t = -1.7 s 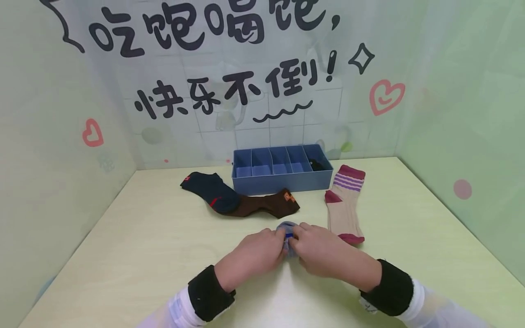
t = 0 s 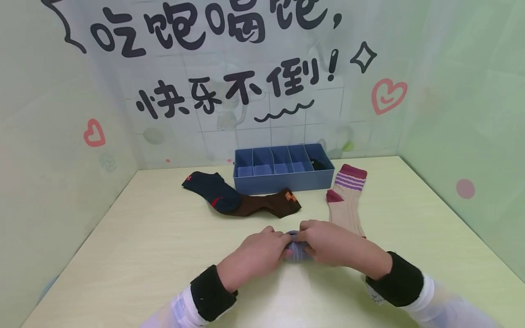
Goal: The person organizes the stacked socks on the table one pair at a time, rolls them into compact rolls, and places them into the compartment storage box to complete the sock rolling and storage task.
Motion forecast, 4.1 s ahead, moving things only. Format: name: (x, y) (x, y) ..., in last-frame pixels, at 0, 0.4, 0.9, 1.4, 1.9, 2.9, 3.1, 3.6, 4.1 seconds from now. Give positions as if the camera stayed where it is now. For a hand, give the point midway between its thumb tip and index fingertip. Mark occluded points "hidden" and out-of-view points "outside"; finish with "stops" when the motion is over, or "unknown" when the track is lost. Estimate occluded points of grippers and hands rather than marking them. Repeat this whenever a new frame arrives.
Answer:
gray-blue socks: (296, 248) (291, 250) (294, 249) (299, 256) (305, 206) hidden hidden (297, 166) (297, 166)
brown socks with orange marks: (264, 204) (264, 204) (264, 204) (264, 204) (264, 204) (264, 204) (264, 204) (265, 203) (277, 228)
left hand: (286, 245) (284, 242) (282, 246) (281, 251) (279, 218) (270, 222) (264, 221) (252, 222) (250, 222)
right hand: (298, 243) (293, 246) (292, 249) (295, 255) (302, 205) (281, 163) (281, 167) (292, 208) (308, 251)

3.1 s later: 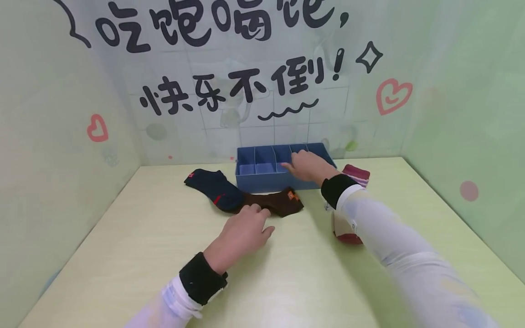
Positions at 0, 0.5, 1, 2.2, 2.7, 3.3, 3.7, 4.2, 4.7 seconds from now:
brown socks with orange marks: (267, 201) (268, 202) (280, 227) (288, 236) (291, 227) (290, 230) (292, 228) stops
left hand: (266, 220) (254, 221) (252, 220) (273, 245) (272, 263) (268, 258) (273, 260) (272, 250) (273, 247)
right hand: (284, 166) (294, 207) (310, 251) (286, 275) (290, 260) (292, 266) (292, 260) (293, 249) (293, 252)

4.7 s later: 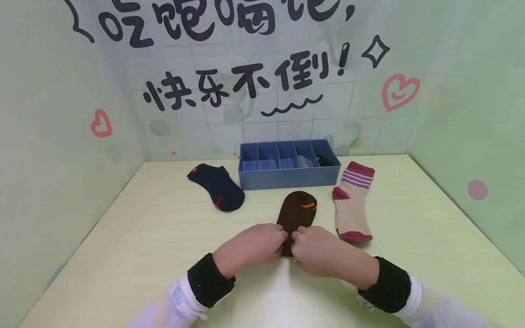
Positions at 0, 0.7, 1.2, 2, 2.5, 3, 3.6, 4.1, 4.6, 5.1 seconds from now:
brown socks with orange marks: (294, 221) (289, 222) (286, 222) (286, 223) (291, 228) (289, 227) (289, 228) (294, 233) stops

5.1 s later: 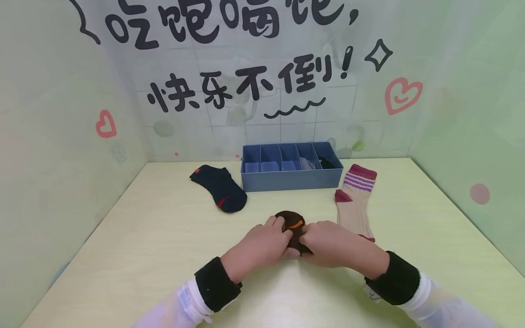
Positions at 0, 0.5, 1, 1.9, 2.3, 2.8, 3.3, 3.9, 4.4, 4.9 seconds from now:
brown socks with orange marks: (294, 233) (295, 235) (289, 235) (293, 243) (291, 242) (291, 241) (293, 241) (295, 241) (293, 242) (296, 216)
left hand: (286, 244) (282, 243) (280, 248) (281, 248) (281, 242) (282, 241) (283, 239) (279, 238) (278, 237) (273, 217)
right hand: (302, 249) (301, 249) (291, 246) (295, 245) (297, 246) (298, 245) (299, 246) (297, 241) (294, 247) (297, 218)

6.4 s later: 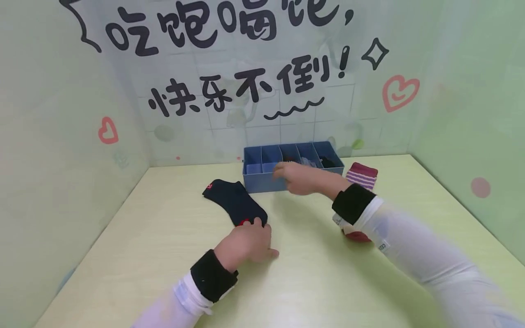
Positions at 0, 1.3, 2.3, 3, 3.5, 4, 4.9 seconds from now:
navy socks with red marks: (238, 202) (297, 246) (297, 227) (296, 226) (296, 224) stops
left hand: (268, 239) (272, 229) (291, 268) (287, 269) (284, 266) (284, 258) (288, 246)
right hand: (276, 181) (315, 259) (302, 253) (308, 262) (307, 260) (303, 255) (303, 256)

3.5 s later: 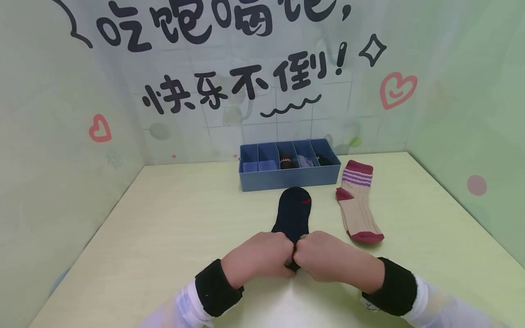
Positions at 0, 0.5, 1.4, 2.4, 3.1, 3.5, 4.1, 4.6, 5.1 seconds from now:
navy socks with red marks: (292, 224) (293, 221) (294, 220) (294, 218) (294, 219) (301, 220) stops
left hand: (280, 265) (281, 258) (285, 245) (288, 254) (281, 251) (284, 249) (281, 249) (281, 247) (282, 240)
right hand: (303, 259) (299, 254) (299, 255) (295, 251) (295, 255) (297, 251) stops

